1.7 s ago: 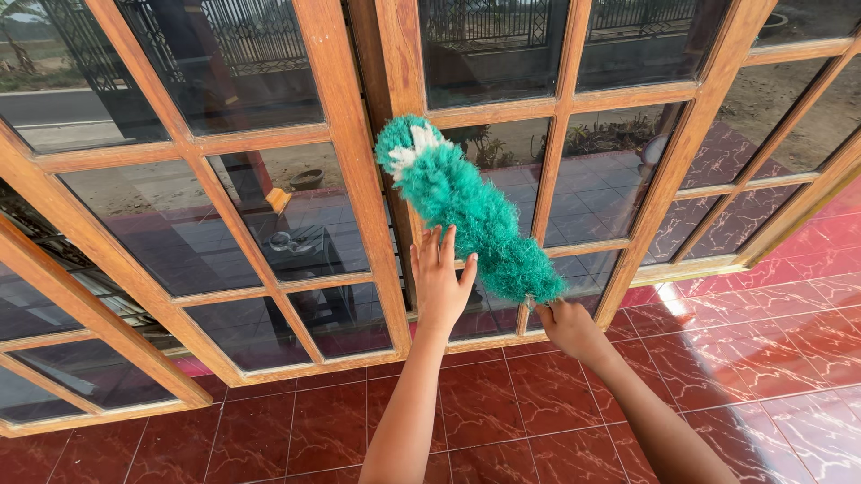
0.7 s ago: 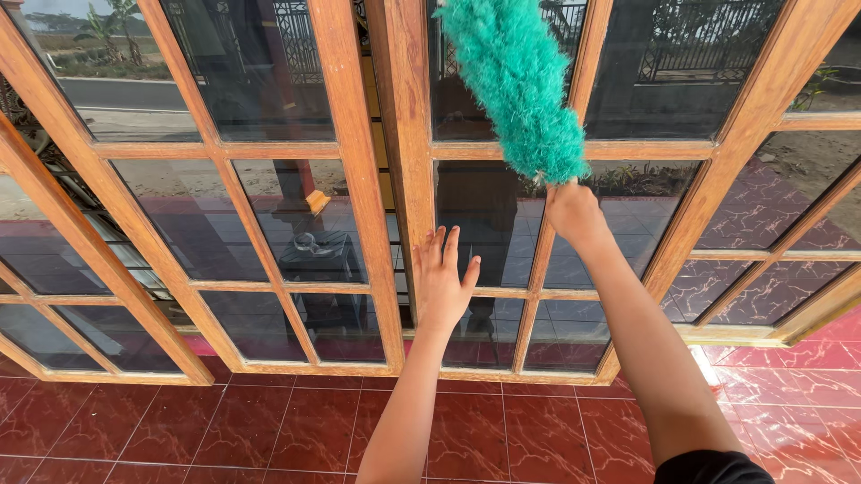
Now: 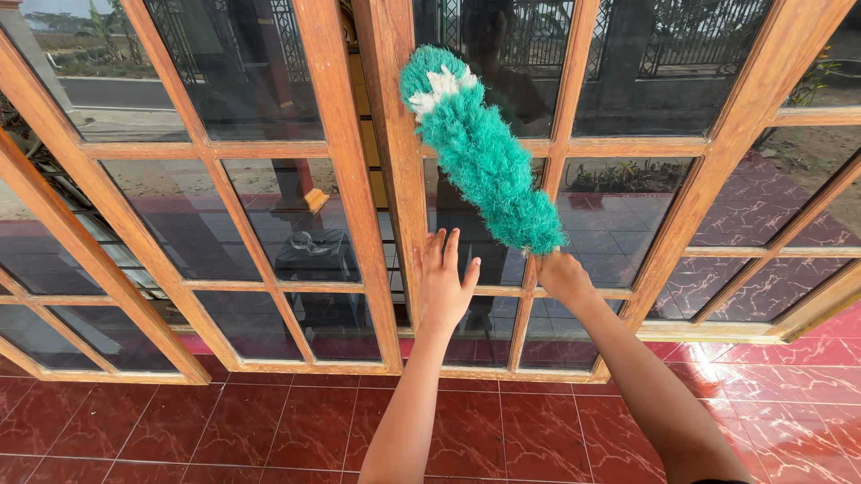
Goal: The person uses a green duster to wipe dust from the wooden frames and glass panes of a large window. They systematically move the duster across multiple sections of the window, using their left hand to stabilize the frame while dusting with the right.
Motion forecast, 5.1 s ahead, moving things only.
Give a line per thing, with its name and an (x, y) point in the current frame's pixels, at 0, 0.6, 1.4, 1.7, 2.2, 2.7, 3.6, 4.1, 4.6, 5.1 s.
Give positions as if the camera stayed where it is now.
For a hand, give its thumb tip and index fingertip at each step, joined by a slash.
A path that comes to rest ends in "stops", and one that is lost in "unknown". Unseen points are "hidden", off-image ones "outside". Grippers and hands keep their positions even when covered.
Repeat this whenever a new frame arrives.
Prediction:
green fluffy duster: (482, 159) (471, 209) (513, 211) (458, 216) (542, 208) (517, 220) (446, 216) (575, 156) (567, 192) (556, 222)
left hand: (476, 260)/(454, 231) (486, 263)/(464, 233) (462, 273)/(442, 245) (459, 276)/(441, 245) (467, 280)/(454, 248) (455, 281)/(441, 250) (445, 280)/(430, 250) (461, 282)/(447, 251) (475, 282)/(462, 250) (488, 290)/(475, 257)
right hand: (539, 256)/(547, 258) (532, 295)/(541, 313) (517, 317)/(520, 322) (477, 318)/(483, 333) (533, 316)/(535, 337) (500, 314)/(498, 340) (476, 320)/(482, 327) (571, 265)/(568, 295) (571, 296)/(565, 321) (550, 318)/(548, 346)

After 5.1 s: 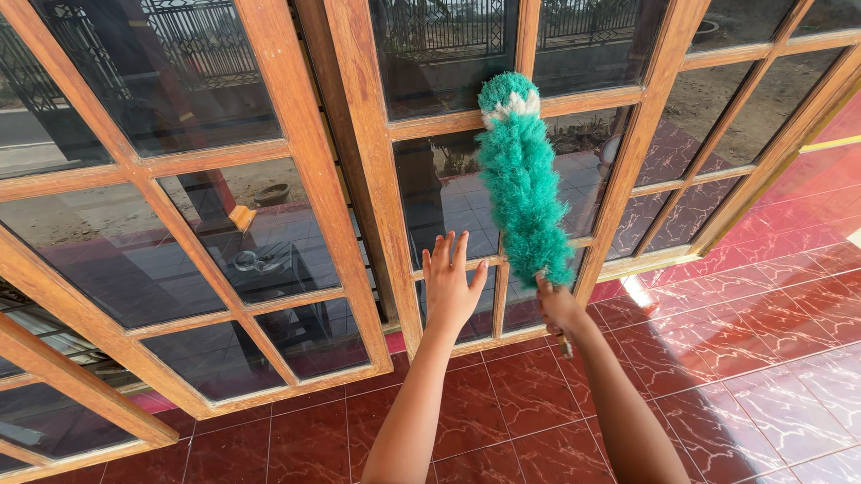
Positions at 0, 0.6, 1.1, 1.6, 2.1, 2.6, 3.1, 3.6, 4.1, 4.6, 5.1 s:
green fluffy duster: (525, 186) (470, 193) (500, 143) (560, 88) (598, 49) (604, 12) outside outside outside outside (591, 26)
left hand: (484, 261)/(464, 234) (503, 259)/(483, 229) (538, 225)/(518, 196) (563, 201)/(544, 172) (556, 199)/(536, 172) (555, 184)/(533, 156) (550, 166)/(527, 137) (543, 164)/(519, 137) stops
right hand: (538, 275)/(543, 301) (514, 286)/(519, 316) (549, 254)/(554, 280) (589, 208)/(592, 227) (618, 179)/(613, 185) (631, 143)/(630, 136) (646, 111)/(653, 100) (644, 81)/(652, 63) (632, 102)/(646, 83) (638, 110)/(650, 83) (645, 152)/(647, 126)

